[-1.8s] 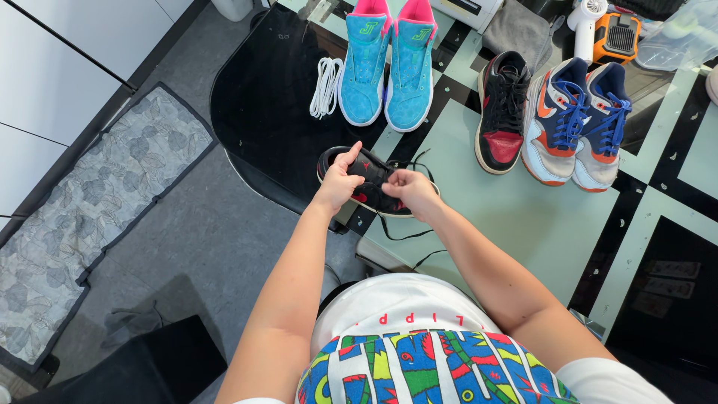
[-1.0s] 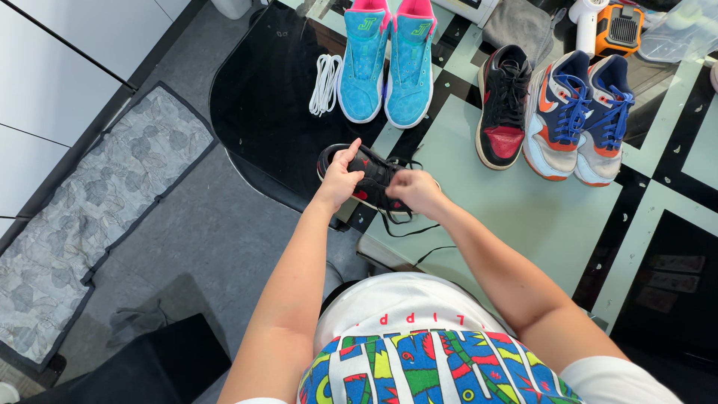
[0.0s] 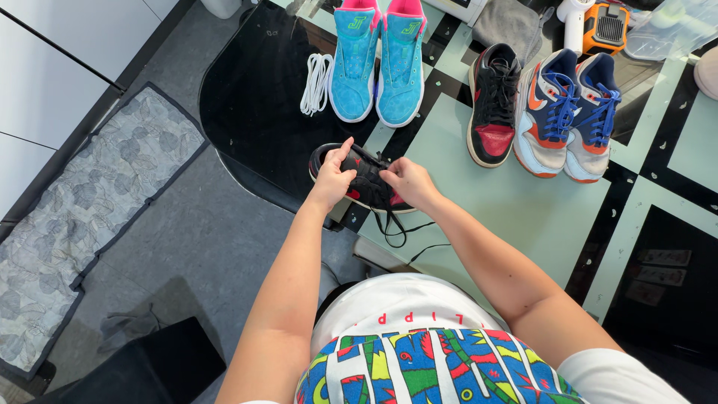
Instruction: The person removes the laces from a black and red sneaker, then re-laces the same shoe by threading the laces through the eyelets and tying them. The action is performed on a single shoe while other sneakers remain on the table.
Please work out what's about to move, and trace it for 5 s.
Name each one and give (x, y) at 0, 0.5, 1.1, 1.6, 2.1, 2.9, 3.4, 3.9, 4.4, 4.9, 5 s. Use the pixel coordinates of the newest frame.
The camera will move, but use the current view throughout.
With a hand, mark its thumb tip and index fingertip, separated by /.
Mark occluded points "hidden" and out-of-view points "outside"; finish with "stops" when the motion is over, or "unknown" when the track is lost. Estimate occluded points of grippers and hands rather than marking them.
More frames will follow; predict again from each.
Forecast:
black shoelace: (387, 196) (386, 208) (387, 211) (388, 209) (386, 209) (397, 219) (389, 221) (381, 206) (388, 223) (391, 184) (386, 190)
left hand: (354, 174)/(353, 139) (354, 174)/(352, 139) (373, 166)/(374, 154) (372, 166)/(381, 161) (370, 162)/(375, 162) (366, 167)/(363, 147) (350, 188)/(356, 179) (360, 194)/(361, 185) stops
right hand: (384, 175)/(390, 176) (402, 234)/(402, 231) (377, 176)/(383, 179) (378, 179)/(382, 181) (377, 182)/(381, 184) (420, 201)/(420, 205) (376, 188)/(368, 181) (407, 155)/(407, 153) (378, 191)/(377, 191) (443, 148)/(444, 139) (426, 154)/(420, 136)

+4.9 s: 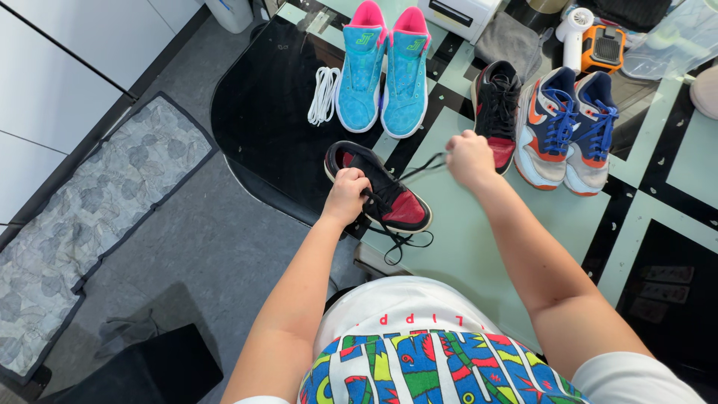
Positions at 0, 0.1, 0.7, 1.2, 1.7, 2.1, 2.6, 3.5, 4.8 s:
black shoelace: (396, 191) (391, 196) (389, 199) (387, 213) stops
left hand: (365, 197)/(368, 192) (365, 197)/(367, 192) (365, 196)/(367, 191) (364, 195)/(368, 189) (371, 201)/(369, 190) (374, 202)/(370, 189) (381, 199)/(370, 188) (375, 206)/(370, 190) (377, 199)/(370, 189)
right hand: (448, 157)/(449, 148) (431, 162)/(426, 145) (422, 158)/(424, 156) (380, 193)/(376, 190) (399, 175)/(399, 174) (397, 173)/(399, 170) (391, 164)/(395, 160) (395, 166)/(400, 165) (392, 174)/(393, 173)

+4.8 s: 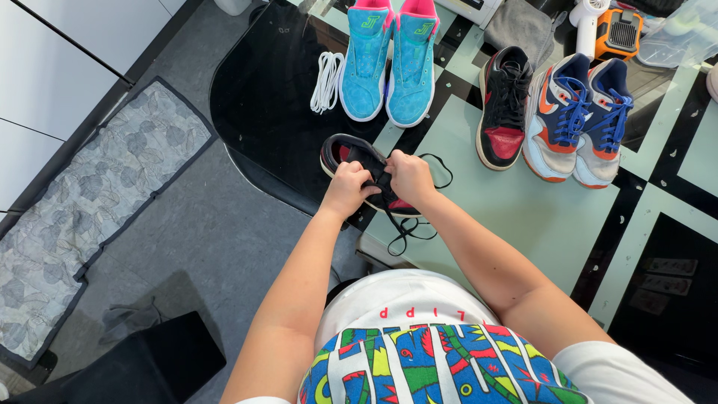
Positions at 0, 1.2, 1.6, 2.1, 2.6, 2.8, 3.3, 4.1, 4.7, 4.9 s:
black and red sneaker: (376, 175) (367, 176) (366, 175) (365, 176) (365, 176) (365, 176) (369, 178) (362, 174) stops
left hand: (378, 193)/(370, 183) (364, 195)/(358, 154) (367, 194)/(355, 153) (368, 195)/(356, 154) (369, 196)/(357, 155) (368, 195)/(357, 155) (369, 197)/(362, 157) (367, 194)/(352, 153) (367, 197)/(360, 160) (359, 162)/(357, 150)
right hand: (392, 167)/(394, 166) (388, 179)/(391, 177) (385, 197)/(390, 194) (381, 174)/(386, 175) (388, 176)/(407, 169) (373, 167)/(384, 163) (416, 215)/(416, 217) (378, 169)/(385, 170) (375, 167)/(388, 163) (365, 165)/(377, 163)

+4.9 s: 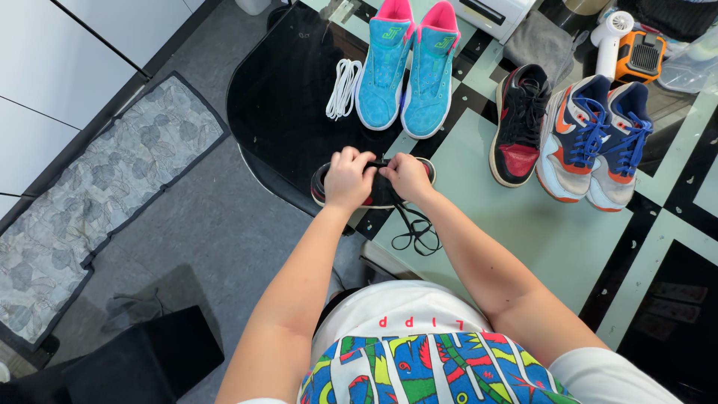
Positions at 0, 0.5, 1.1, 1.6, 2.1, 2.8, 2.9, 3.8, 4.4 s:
black shoelace: (408, 214) (406, 220) (405, 214) (405, 224) (405, 231) (413, 230) (413, 229) (416, 225) (412, 216)
left hand: (375, 168)/(374, 156) (376, 162)/(378, 158) (374, 165)/(375, 143) (373, 201)/(356, 159) (369, 201)/(371, 155) (377, 198)/(379, 189) stops
right hand: (380, 171)/(392, 170) (379, 174)/(387, 175) (415, 171)/(417, 175) (381, 177)/(390, 177) (381, 183)/(390, 186) (393, 191)/(386, 191) (394, 194)/(390, 194) (411, 167)/(413, 165) (433, 151)/(437, 151)

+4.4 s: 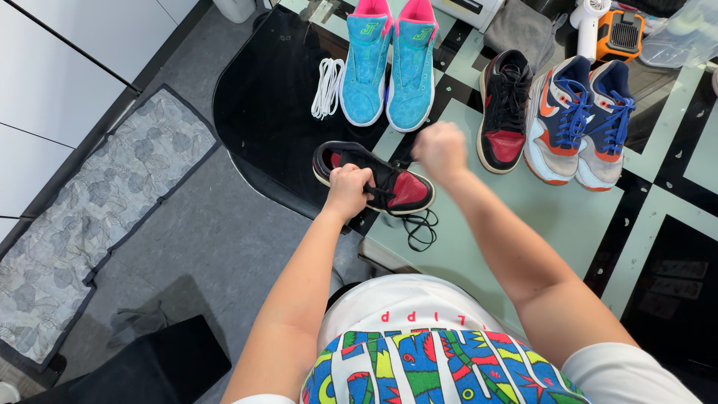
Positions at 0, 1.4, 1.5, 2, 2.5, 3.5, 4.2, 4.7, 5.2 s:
black shoelace: (404, 211) (403, 212) (403, 212) (398, 204) (394, 200) (400, 205) (399, 203) (399, 200) (400, 206)
left hand: (370, 196)/(370, 186) (374, 197)/(372, 187) (374, 196)/(373, 187) (379, 207)/(378, 190) (379, 196)/(377, 180) (371, 196)/(364, 153) stops
right hand: (420, 145)/(424, 144) (388, 189)/(386, 187) (390, 183)/(390, 182) (401, 170)/(402, 159) (413, 165)/(404, 163) (376, 176)/(385, 177) (375, 170)/(385, 170) (408, 210)/(419, 209) (404, 206)/(406, 207)

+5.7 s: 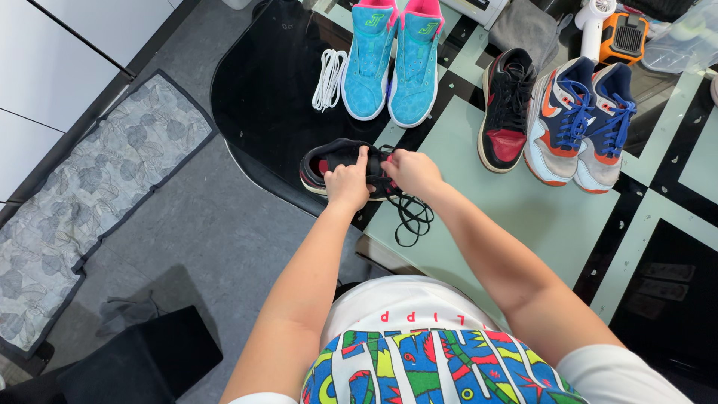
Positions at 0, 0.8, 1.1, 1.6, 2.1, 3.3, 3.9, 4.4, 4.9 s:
left hand: (371, 191)/(364, 146) (371, 191)/(364, 146) (371, 192)/(364, 147) (374, 168)/(374, 149) (373, 155)/(374, 159) (364, 189)/(369, 184) stops
right hand: (384, 169)/(394, 173) (387, 170)/(396, 171) (384, 179)/(394, 180) (390, 189)/(398, 191) (390, 197)/(395, 197) (387, 183)/(381, 179) (421, 164)/(424, 158) (396, 181)/(394, 180) (385, 193)/(385, 187)

